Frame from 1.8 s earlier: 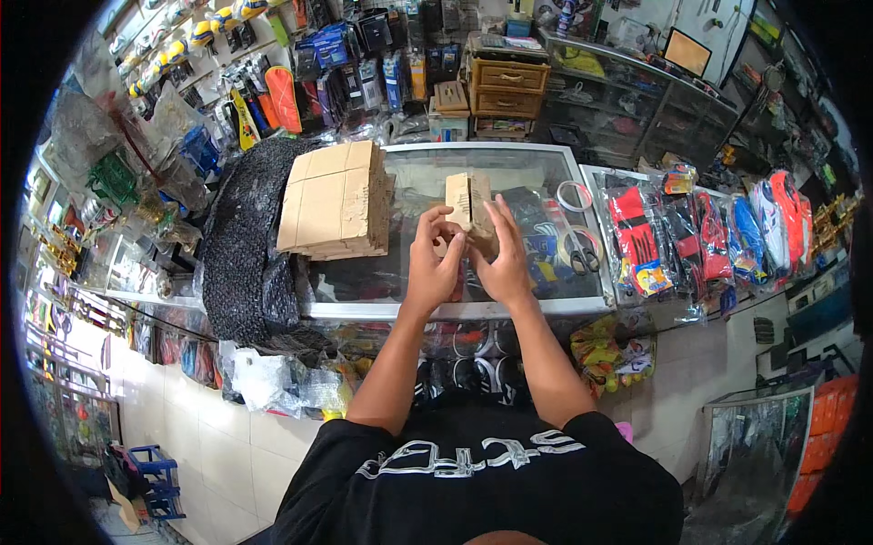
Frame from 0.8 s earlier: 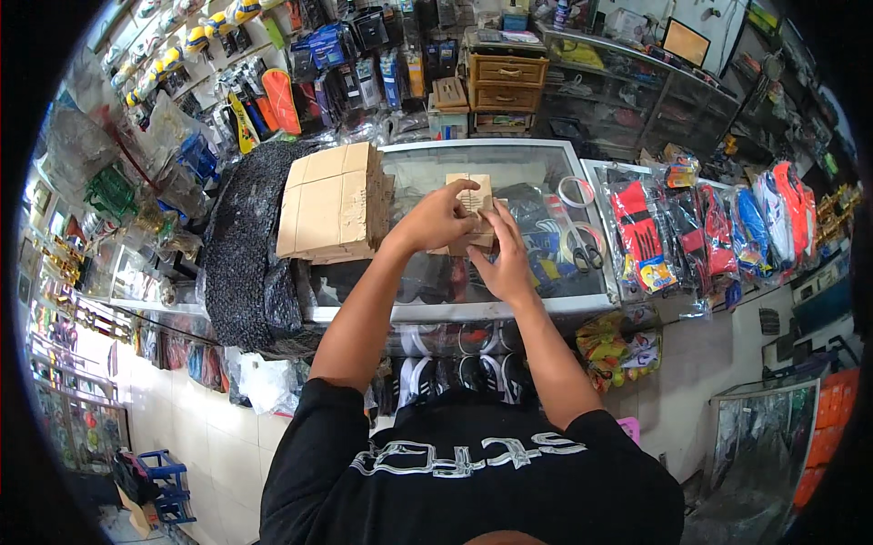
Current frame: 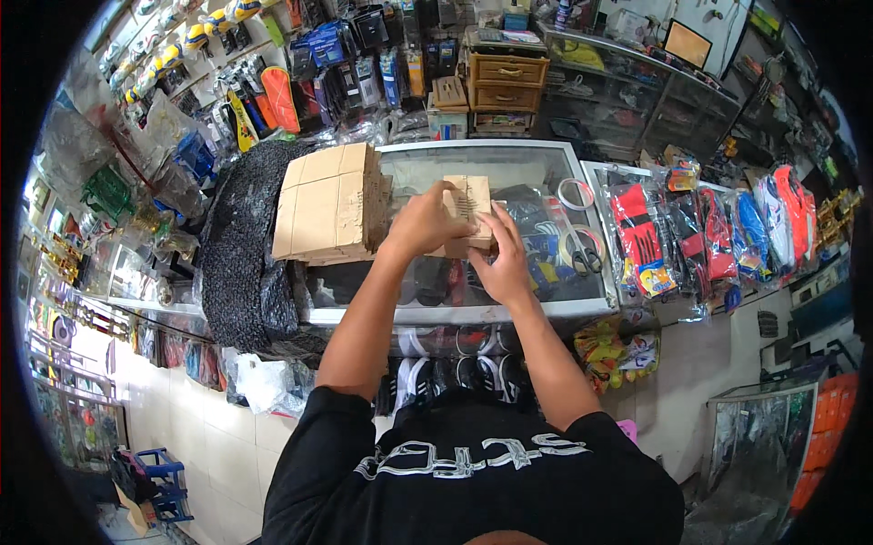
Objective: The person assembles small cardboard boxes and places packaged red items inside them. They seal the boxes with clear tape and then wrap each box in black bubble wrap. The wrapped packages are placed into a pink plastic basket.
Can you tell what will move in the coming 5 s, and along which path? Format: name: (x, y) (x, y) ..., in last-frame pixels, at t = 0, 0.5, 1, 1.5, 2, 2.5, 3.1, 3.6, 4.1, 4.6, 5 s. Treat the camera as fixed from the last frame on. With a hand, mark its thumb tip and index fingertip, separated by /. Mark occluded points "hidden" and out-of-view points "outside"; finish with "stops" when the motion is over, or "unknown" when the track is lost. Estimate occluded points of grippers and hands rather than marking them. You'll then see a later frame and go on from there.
small cardboard box: (468, 211) (472, 203) (473, 204) (477, 218) (489, 233) (489, 222) (488, 234) (483, 222) (477, 215) (475, 207) (475, 207)
left hand: (468, 230)/(447, 193) (462, 244)/(459, 215) (472, 251)/(462, 220) (453, 239)/(436, 211) (438, 226)/(444, 217) (442, 229)/(439, 215) (459, 258)/(465, 229) (466, 246)/(436, 218) (454, 239)/(438, 217) (496, 255)/(494, 245) (607, 296)/(616, 274)
right hand: (472, 251)/(480, 214) (478, 244)/(483, 211) (483, 249)/(490, 216) (515, 245)/(536, 216) (512, 251)/(536, 213) (522, 240)/(535, 228) (539, 236)/(537, 220) (512, 245)/(534, 224) (503, 248)/(525, 219) (543, 253)/(562, 225) (636, 282)/(650, 268)

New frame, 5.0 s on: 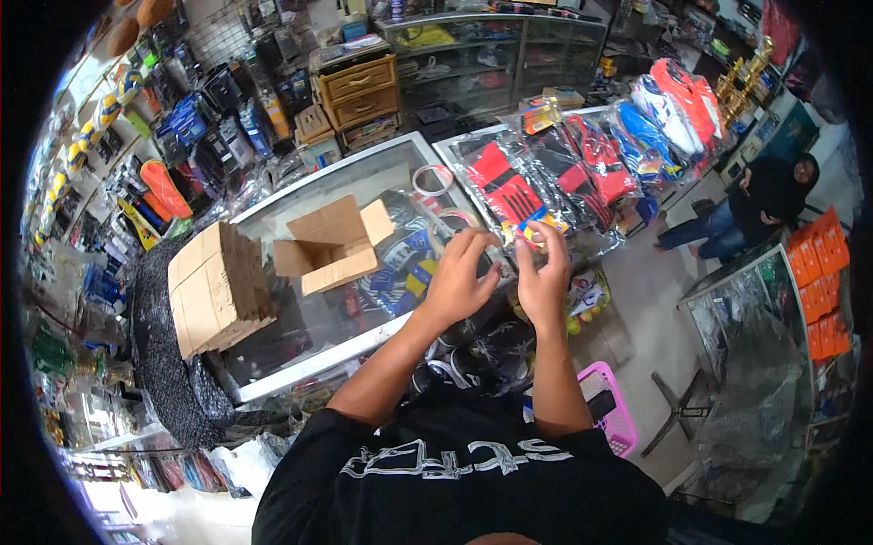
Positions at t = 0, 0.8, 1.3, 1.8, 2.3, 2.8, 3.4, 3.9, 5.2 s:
packaged red socks: (511, 191) (505, 189) (475, 206) (417, 266) (341, 272) (373, 321) (363, 328) (356, 317) (329, 299)
left hand: (496, 268)/(495, 244) (513, 239)/(520, 217) (456, 222)/(451, 200) (380, 239)/(355, 212) (348, 278)/(327, 239) (346, 286)/(337, 250) (323, 286)/(341, 264) (342, 302)/(320, 269) (308, 304)/(313, 276)
right hand: (520, 243)/(530, 222) (549, 240)/(559, 221) (510, 227)/(527, 185) (428, 263)/(424, 226) (358, 317)/(340, 263) (358, 276)/(360, 234) (361, 274)/(352, 266) (375, 296)/(357, 254) (340, 324)/(326, 303)

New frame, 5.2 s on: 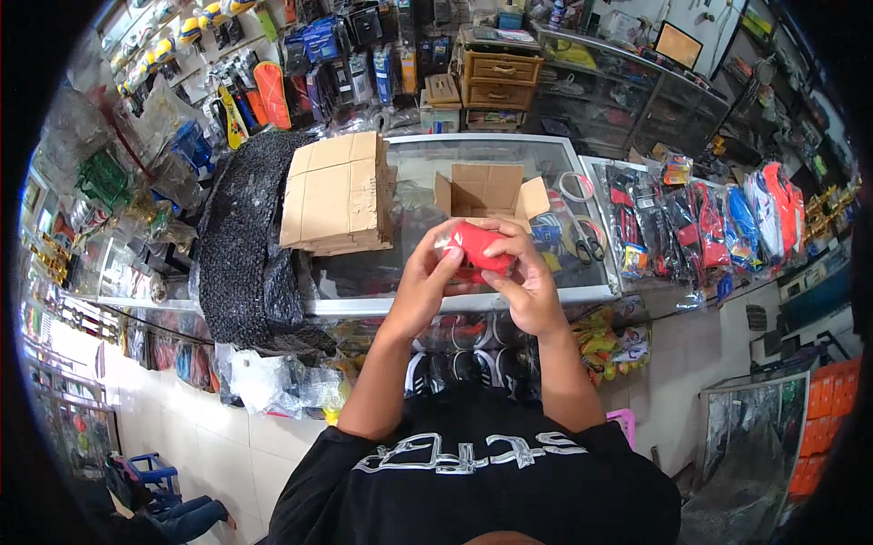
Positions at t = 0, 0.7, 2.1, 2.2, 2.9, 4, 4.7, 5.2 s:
small cardboard box: (487, 195) (487, 195) (487, 195) (487, 195) (487, 202) (487, 214) (482, 200) (476, 202)
packaged red socks: (479, 248) (486, 194) (483, 201) (483, 201) (483, 201) hidden hidden hidden
left hand: (455, 244)/(461, 222) (472, 214)/(461, 166) (471, 225)/(424, 178) (472, 228)/(428, 180) (463, 222)/(460, 204) (457, 213)/(440, 198) (473, 234)/(473, 211) (474, 236)/(487, 222)
right hand: (483, 274)/(485, 250) (499, 221)/(493, 194) (504, 238)/(557, 193) (501, 239)/(554, 193) (500, 238)/(533, 199) (503, 236)/(518, 215) (491, 248)/(497, 219) (538, 253)/(545, 227)

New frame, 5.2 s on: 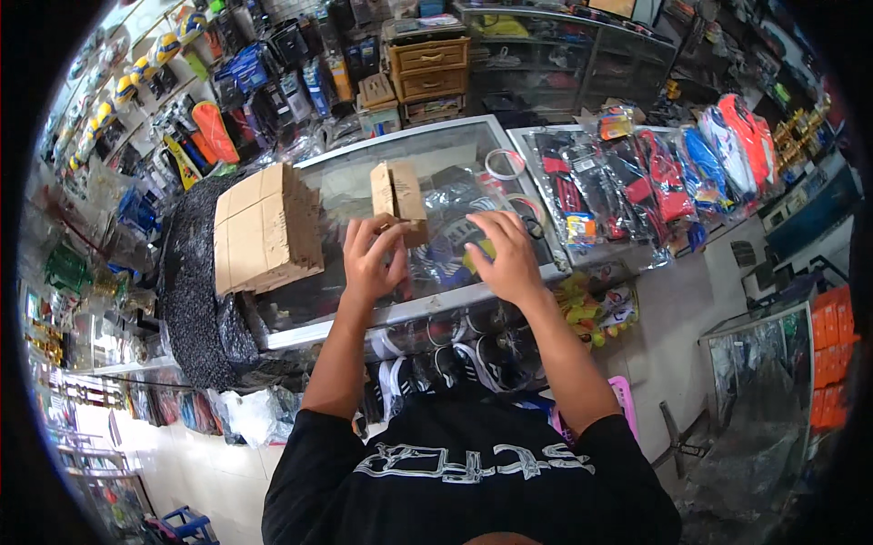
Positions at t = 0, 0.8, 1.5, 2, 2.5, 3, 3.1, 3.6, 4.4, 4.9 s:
black-handled scissors: (527, 222) (509, 226) (517, 226) (520, 218) (512, 280) (509, 289) (507, 288) (528, 226) (518, 218) (522, 217)
left hand: (399, 242)/(407, 226) (490, 244)/(487, 237) (484, 245)/(484, 235) (483, 240)/(488, 234) (481, 241)/(482, 228) (479, 240)/(481, 220) (479, 240)/(480, 219) (477, 241)/(478, 214) (486, 249)/(488, 219) (451, 245)/(448, 223)
right hand: (472, 245)/(473, 217) (518, 243)/(523, 221) (517, 238)/(528, 224) (519, 236)/(532, 208) (496, 276)/(498, 280) (493, 284)/(490, 296) (491, 285)/(488, 294) (515, 251)/(523, 229) (518, 234)/(528, 221) (475, 233)/(479, 219)

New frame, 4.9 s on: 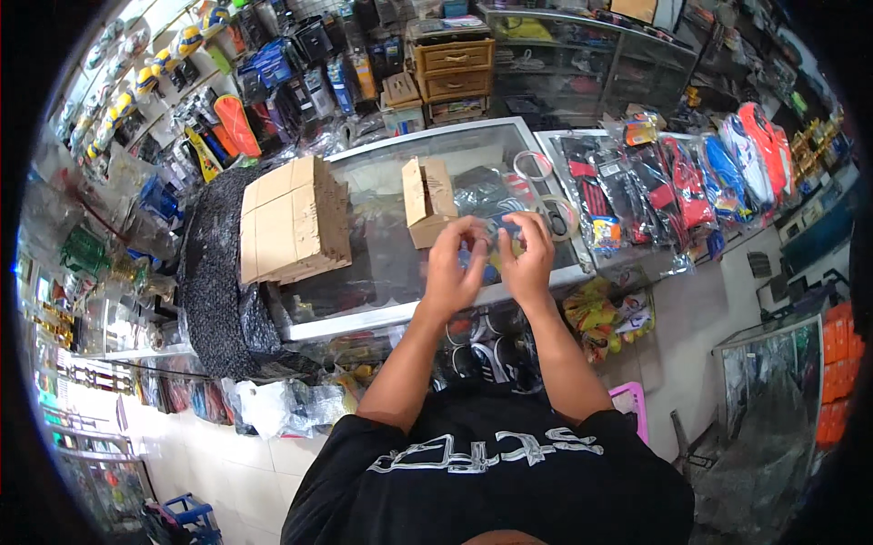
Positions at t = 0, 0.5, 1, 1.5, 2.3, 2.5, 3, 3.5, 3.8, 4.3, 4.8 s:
small cardboard box: (428, 200) (430, 196) (434, 202) (435, 210) (434, 195) (445, 192) (486, 182) (489, 179) (494, 182) stops
black bubble wrap sheet: (216, 271) (216, 271) (216, 271) (216, 271) (216, 271) (216, 271) (216, 271) (216, 271) (216, 271) (216, 271) (227, 287)
left hand: (480, 243)/(477, 221) (422, 219)/(422, 188) (439, 212)/(451, 168) (438, 223)/(446, 170) (428, 228)/(407, 196) (442, 228)/(418, 198) (477, 230)/(462, 191) (480, 231)/(467, 189) (464, 244)/(459, 198) (289, 309)/(279, 283) (226, 321)/(203, 310)
right hand: (502, 232)/(507, 218) (443, 234)/(447, 203) (441, 232)/(448, 201) (441, 235)/(448, 201) (447, 230)/(451, 199) (465, 221)/(474, 197) (482, 215)/(508, 192) (483, 212)/(496, 199) (483, 208)/(500, 192) (301, 286)/(302, 269) (249, 321)/(234, 296)

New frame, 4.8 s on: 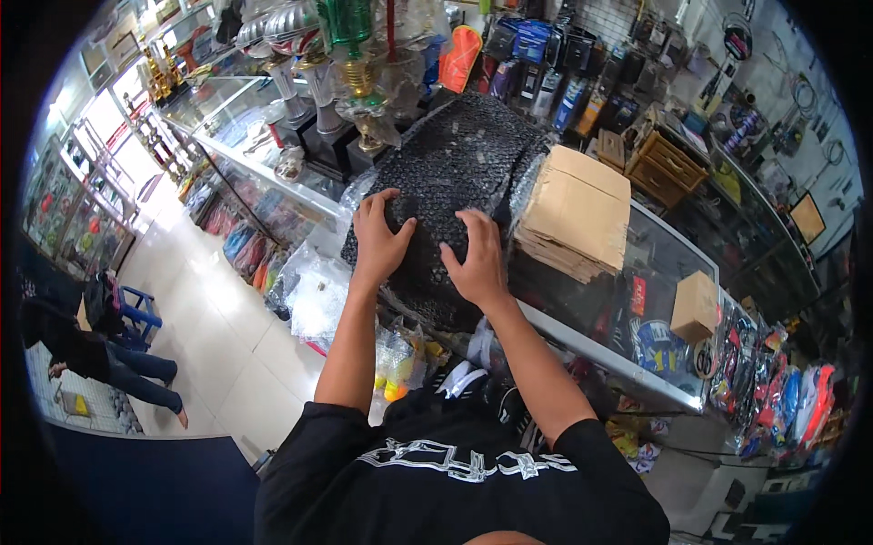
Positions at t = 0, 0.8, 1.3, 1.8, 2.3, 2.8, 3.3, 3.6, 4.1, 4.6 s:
black bubble wrap sheet: (447, 198) (446, 195) (438, 199) (452, 205) (528, 220) (641, 264) (647, 301) (634, 293) (634, 296) (643, 293)
left hand: (408, 222)/(393, 193) (385, 211)/(374, 196) (374, 214)/(378, 203) (421, 263)/(420, 202) (507, 276)/(512, 207) (606, 322)/(628, 260) (609, 338)/(621, 292) (606, 333)/(614, 284) (588, 321)/(597, 284) (595, 335)/(605, 311)
right hand: (445, 246)/(457, 214) (446, 246)/(461, 219) (455, 240)/(481, 212) (452, 216)/(470, 177) (571, 216)/(582, 169) (667, 296)/(694, 267) (659, 327)/(687, 303) (624, 339)/(641, 316) (615, 344)/(634, 320) (619, 347)/(637, 324)

